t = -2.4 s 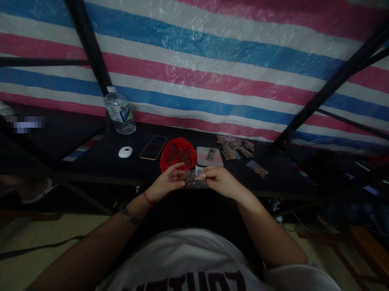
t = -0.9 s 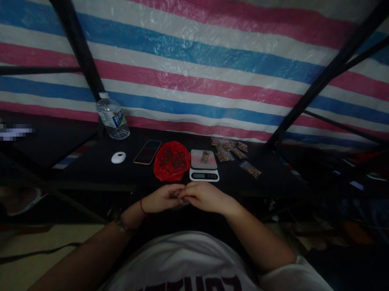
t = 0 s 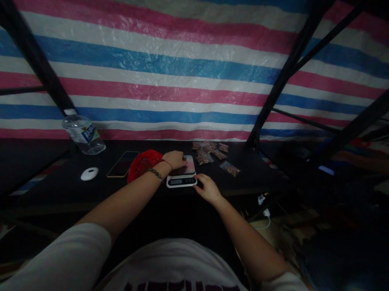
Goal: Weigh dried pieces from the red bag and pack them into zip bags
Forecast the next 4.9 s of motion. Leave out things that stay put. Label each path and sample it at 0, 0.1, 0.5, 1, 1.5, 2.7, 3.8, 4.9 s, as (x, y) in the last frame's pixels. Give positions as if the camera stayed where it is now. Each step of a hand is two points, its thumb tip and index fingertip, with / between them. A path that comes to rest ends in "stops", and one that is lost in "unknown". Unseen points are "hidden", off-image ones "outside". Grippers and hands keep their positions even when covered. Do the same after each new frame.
small zip bag of dried pieces: hidden hidden hidden hidden hidden (163, 193) (157, 177) (154, 178)
small clear measuring cup: (184, 159) (184, 157) (183, 150) (183, 154) (183, 154) (180, 163) stops
left hand: (188, 162)/(182, 159) (188, 161)/(182, 159) (189, 154)/(181, 152) (188, 158)/(181, 155) (188, 158)/(182, 155) (167, 160)/(180, 165) (150, 172)/(154, 167) (143, 169)/(145, 170)
right hand: (195, 186)/(193, 177) (195, 186)/(192, 178) (194, 186)/(192, 180) (194, 186)/(192, 181) (194, 186)/(191, 180) (186, 182)/(187, 173) (165, 170)/(166, 170) (160, 179)/(163, 176)

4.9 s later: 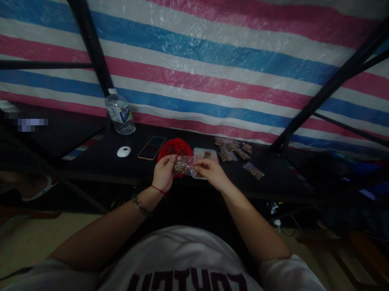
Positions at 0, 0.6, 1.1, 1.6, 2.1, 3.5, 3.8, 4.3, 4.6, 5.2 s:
small zip bag of dried pieces: (185, 167) (185, 167) (186, 167) (186, 167) (186, 174) (179, 166) (177, 166) (174, 168) (175, 175) (188, 176)
small clear measuring cup: (207, 155) (207, 155) (207, 155) (207, 155) (207, 155) (185, 159) (186, 157) (210, 156) stops
left hand: (177, 156)/(177, 157) (177, 158)/(176, 159) (178, 159)/(177, 159) (173, 155)/(173, 154) (193, 185)/(195, 167) (189, 170)/(187, 158) (186, 168)/(184, 154) (176, 157)/(178, 152) (175, 159)/(186, 157) (193, 177)/(195, 172)
right hand: (193, 168)/(194, 167) (192, 168)/(196, 167) (193, 168)/(188, 164) (192, 173)/(188, 163) (190, 171)/(188, 173) (187, 166)/(177, 145) (189, 163)/(185, 140) (206, 159)/(207, 151) (201, 158)/(202, 146) (196, 169)/(194, 168)

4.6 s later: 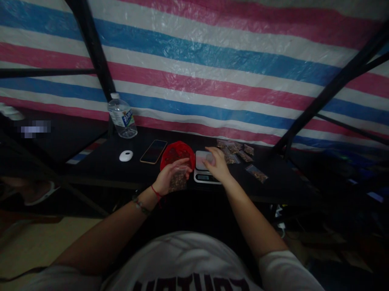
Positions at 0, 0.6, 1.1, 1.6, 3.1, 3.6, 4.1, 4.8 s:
small zip bag of dried pieces: (178, 179) (192, 184) (194, 179) (198, 179) (199, 175) (248, 154) (249, 159) (252, 164)
left hand: (178, 164)/(189, 160) (196, 182)/(198, 176) (190, 170)/(191, 169) (189, 169)/(186, 171) (186, 168)/(185, 168) (175, 161)/(175, 157) (170, 163)/(172, 160) (174, 171)/(176, 171)
right hand: (204, 161)/(204, 149) (199, 173)/(197, 172) (197, 171)/(197, 172) (200, 169)/(201, 169) (192, 175)/(191, 171) (245, 153)/(247, 154) (241, 157)/(239, 163) (229, 162)/(227, 168)

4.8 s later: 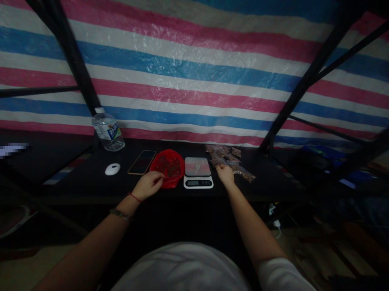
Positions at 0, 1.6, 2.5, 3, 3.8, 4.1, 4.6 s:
small clear zip bag: hidden (224, 158) (183, 182) (173, 196) (180, 188) stops
left hand: (163, 180)/(166, 180) (172, 165)/(178, 165) (186, 193)/(179, 194) (172, 201)/(172, 202) (182, 187)/(180, 192) (180, 187)/(178, 192) (175, 186)/(174, 192)
right hand: (218, 166)/(217, 171) (223, 154)/(224, 156) (177, 186)/(184, 189) (168, 196)/(175, 198) (179, 191)/(182, 192) (184, 187)/(188, 193) (185, 181)/(185, 169)

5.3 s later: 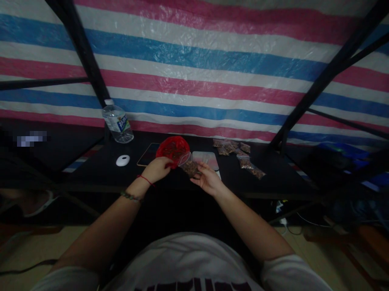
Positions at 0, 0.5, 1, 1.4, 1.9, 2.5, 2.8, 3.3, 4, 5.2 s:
small clear zip bag: (189, 165) (183, 152) (175, 159) (174, 157) (175, 156) (178, 155) (185, 164) (173, 156) (179, 160) (177, 151)
red plastic bag of dried pieces: (173, 151) (173, 162) (168, 169) stops
left hand: (172, 166)/(175, 165) (165, 177)/(171, 179) (172, 168)/(167, 171) (171, 165)/(171, 154) (176, 166)/(174, 152) (171, 155)/(168, 151) (180, 161)/(178, 155) (173, 163)/(170, 149) (176, 163)/(175, 157) (173, 157)/(174, 155)
right hand: (197, 167)/(198, 164) (190, 154)/(193, 146) (180, 150)/(176, 150) (178, 150)/(175, 151) (182, 148)/(179, 148) (189, 156)/(189, 155) (192, 160)/(190, 157) (180, 151)/(177, 153) (185, 153)/(180, 153) (184, 155)/(185, 142)

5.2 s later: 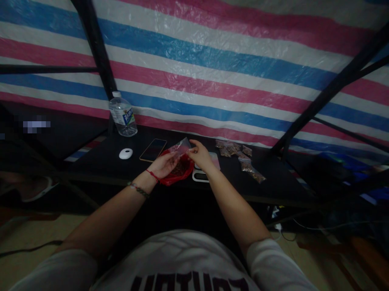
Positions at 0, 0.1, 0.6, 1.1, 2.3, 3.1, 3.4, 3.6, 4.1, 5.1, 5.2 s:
small zip bag of dried pieces: (246, 164) (246, 164) (246, 164) (246, 164) (246, 164) (246, 164) (246, 164) (246, 164) (246, 164) (242, 155) (242, 154)
small clear zip bag: (181, 149) (181, 149) (183, 150) (184, 150) (188, 178) (196, 178) (195, 182) (198, 176) (203, 169) (231, 167) (231, 167)
left hand: (176, 154)/(177, 152) (177, 155)/(178, 152) (173, 152)/(176, 150) (177, 157)/(178, 146) (193, 167)/(193, 168) (197, 173)/(197, 173) (197, 171)/(195, 172) (192, 165)/(190, 166) (196, 166)/(194, 164) (186, 157)/(183, 156) (186, 157)/(184, 157)
right hand: (188, 153)/(190, 141) (185, 154)/(188, 142) (190, 154)/(186, 150) (192, 152)/(189, 151) (195, 169)/(195, 171) (198, 173)/(196, 173) (200, 172)/(198, 174) (207, 166)/(209, 169) (203, 178)/(202, 173) unknown

